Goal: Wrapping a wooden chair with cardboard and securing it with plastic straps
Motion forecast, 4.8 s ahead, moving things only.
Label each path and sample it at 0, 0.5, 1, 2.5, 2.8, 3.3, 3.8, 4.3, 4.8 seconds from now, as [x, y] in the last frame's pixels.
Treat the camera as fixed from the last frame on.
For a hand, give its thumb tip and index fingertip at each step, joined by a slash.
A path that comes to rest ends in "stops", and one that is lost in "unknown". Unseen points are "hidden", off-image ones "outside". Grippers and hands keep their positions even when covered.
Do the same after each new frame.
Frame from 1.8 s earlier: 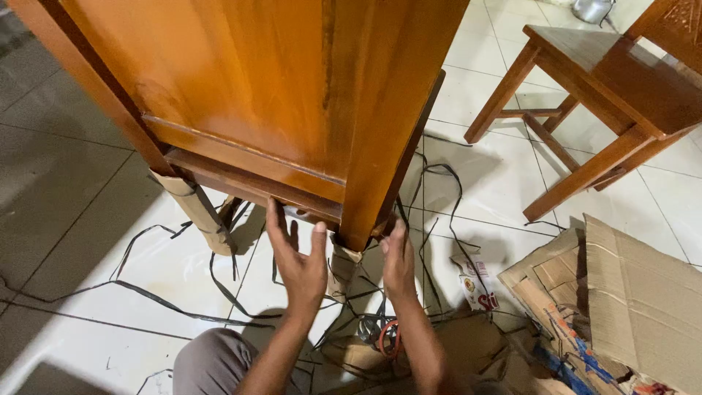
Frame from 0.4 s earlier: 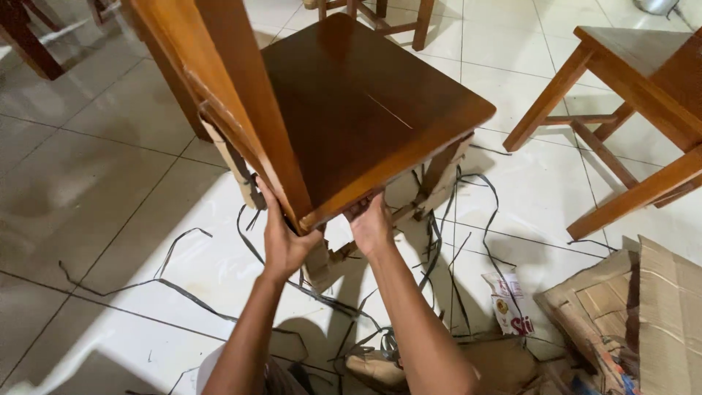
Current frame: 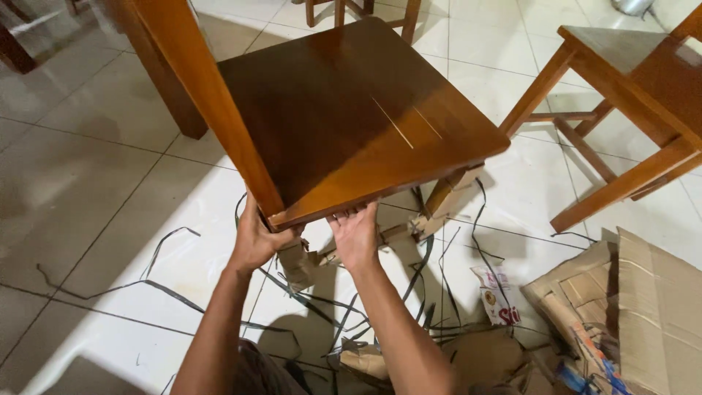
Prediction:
black plastic strap: hidden hidden hidden [412, 304] [430, 285] [430, 360] [430, 380] outside outside
left hand: [302, 233]/[276, 187] [291, 223]/[243, 188] [295, 251]/[260, 239] [331, 287]/[315, 265] [384, 365]/[388, 362] [384, 386]/[392, 379] outside/[426, 392] outside outside/[515, 393]
right hand: [381, 195]/[354, 187] [410, 218]/[406, 205] [494, 162]/[474, 180] [468, 256]/[465, 244] [447, 279]/[451, 261] [454, 360]/[453, 345] [451, 383]/[447, 364] [524, 384]/[516, 368] outside

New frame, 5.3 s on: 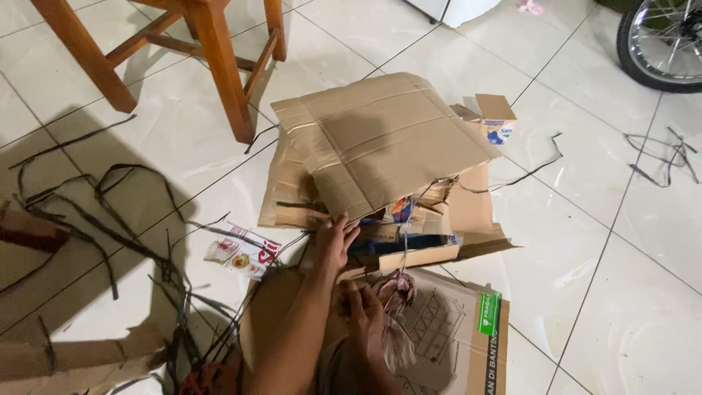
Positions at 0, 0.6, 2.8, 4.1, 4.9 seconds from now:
large creased cardboard sheet: [378, 143] [358, 201] [408, 181] outside hidden
black plastic strap: [349, 291] hidden hidden outside outside
left hand: [344, 216]/[345, 215] [279, 315]/[288, 312] unknown
right hand: [354, 286]/[342, 289] [354, 274]/[354, 263] [348, 329]/[349, 319] [212, 382]/[202, 369] [282, 367]/[262, 346]

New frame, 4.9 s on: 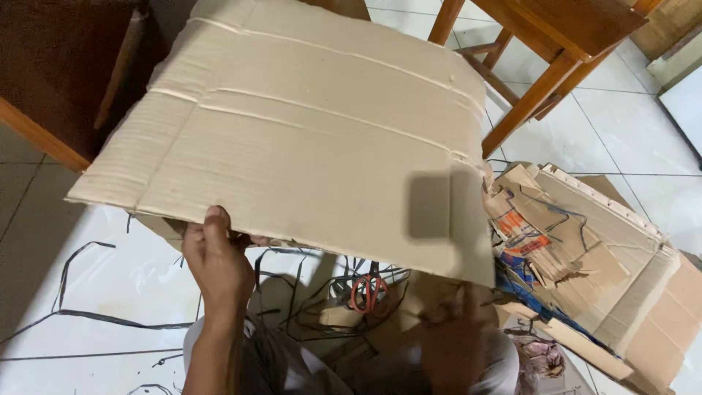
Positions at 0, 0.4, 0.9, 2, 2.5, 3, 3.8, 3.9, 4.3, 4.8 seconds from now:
large creased cardboard sheet: [313, 143] [347, 163] [353, 159] [274, 124] [267, 128] [265, 114] [265, 116] [262, 116] [263, 111] [265, 102]
black plastic strap: [224, 241] [233, 222] [176, 173] hidden hidden hidden [383, 192] [381, 190] [379, 194] [375, 187]
left hand: [216, 213]/[231, 219] [203, 163]/[219, 162] [174, 193]/[197, 204] [114, 218]/[144, 208] [189, 206]/[186, 195] [200, 200]/[199, 200] [180, 227]/[220, 189] [180, 229]/[223, 185] [195, 210]/[210, 178] [237, 196]/[247, 174]
right hand: [481, 313]/[465, 291] [444, 303]/[442, 284] [349, 319]/[370, 267] [449, 235]/[439, 214] [450, 206]/[467, 193] [417, 179]/[449, 161] [268, 235]/[280, 148] [266, 230]/[278, 150] [281, 193]/[280, 160] [283, 185]/[282, 153]

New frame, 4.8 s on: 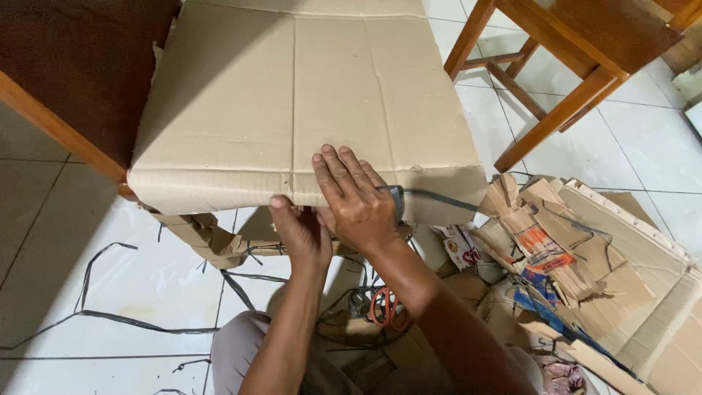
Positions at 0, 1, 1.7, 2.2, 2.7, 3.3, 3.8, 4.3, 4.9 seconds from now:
large creased cardboard sheet: [302, 110] [303, 113] [309, 108] [313, 111] [318, 112] [325, 126] [323, 125] [325, 122] [332, 122]
black plastic strap: [406, 194] [493, 205] [502, 201] [478, 248] stops
left hand: [271, 202]/[279, 179] [278, 203]/[280, 192] [354, 207]/[369, 156] [354, 200]/[369, 157] [354, 200]/[369, 164] [342, 227]/[360, 195] [339, 227]/[358, 196] [378, 233]/[386, 195] [372, 223]/[383, 199]
right hand: [317, 192]/[318, 160] [373, 197]/[389, 159] [377, 202]/[392, 168] [460, 175]/[451, 179] [460, 176]/[453, 181] [456, 236]/[472, 212] [414, 249]/[435, 212] [416, 242]/[432, 211] [418, 238]/[439, 208]

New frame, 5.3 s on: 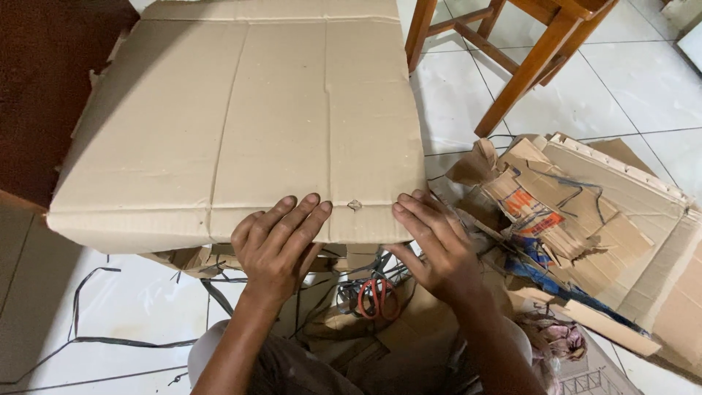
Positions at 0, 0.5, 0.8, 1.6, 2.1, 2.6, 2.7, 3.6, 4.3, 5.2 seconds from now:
large creased cardboard sheet: [247, 126] [249, 131] [246, 156] stops
black plastic strap: [373, 252] [373, 252] [402, 272] [430, 312] [409, 286] [390, 334] [392, 322] [361, 313] [376, 289] [432, 248]
left hand: [329, 230]/[330, 206] [332, 236]/[331, 210] [331, 256]/[314, 234] [361, 343]/[365, 344] [301, 309]/[312, 311] [370, 332]/[372, 332] [344, 325]/[348, 328] [286, 322]/[297, 337] [177, 329]/[185, 334] [372, 326]/[380, 304]
right hand: [384, 240]/[393, 212] [380, 241]/[395, 213] [438, 261]/[440, 237] [489, 270]/[484, 271] [481, 273]/[482, 259] [403, 347]/[393, 320] [444, 324]/[437, 315] [435, 310]/[431, 301] [548, 243]/[554, 246] [488, 251]/[497, 233]

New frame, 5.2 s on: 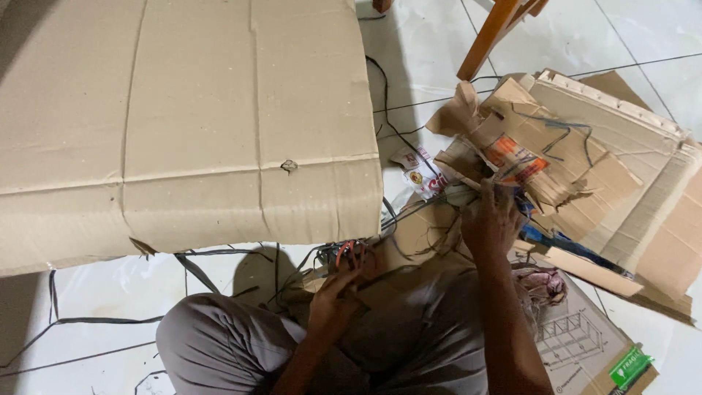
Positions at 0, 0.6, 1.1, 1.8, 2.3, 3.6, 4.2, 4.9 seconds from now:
black plastic strap: [406, 214] [399, 214] [429, 231] [401, 271] [381, 274] [376, 281] [377, 275] [347, 280]
left hand: [352, 294]/[359, 272] [351, 296]/[355, 282] [392, 286]/[389, 260] [379, 323]/[377, 321] [387, 297]/[388, 256] [373, 295]/[376, 285] [376, 316]/[370, 301] [351, 298]/[353, 289]
right hand: [470, 211]/[479, 191] [370, 219]/[369, 214] [434, 268]/[429, 257] [426, 299]/[400, 265] [385, 310]/[379, 306] [372, 313]/[374, 307] [378, 300]/[377, 289] [369, 314]/[361, 299]

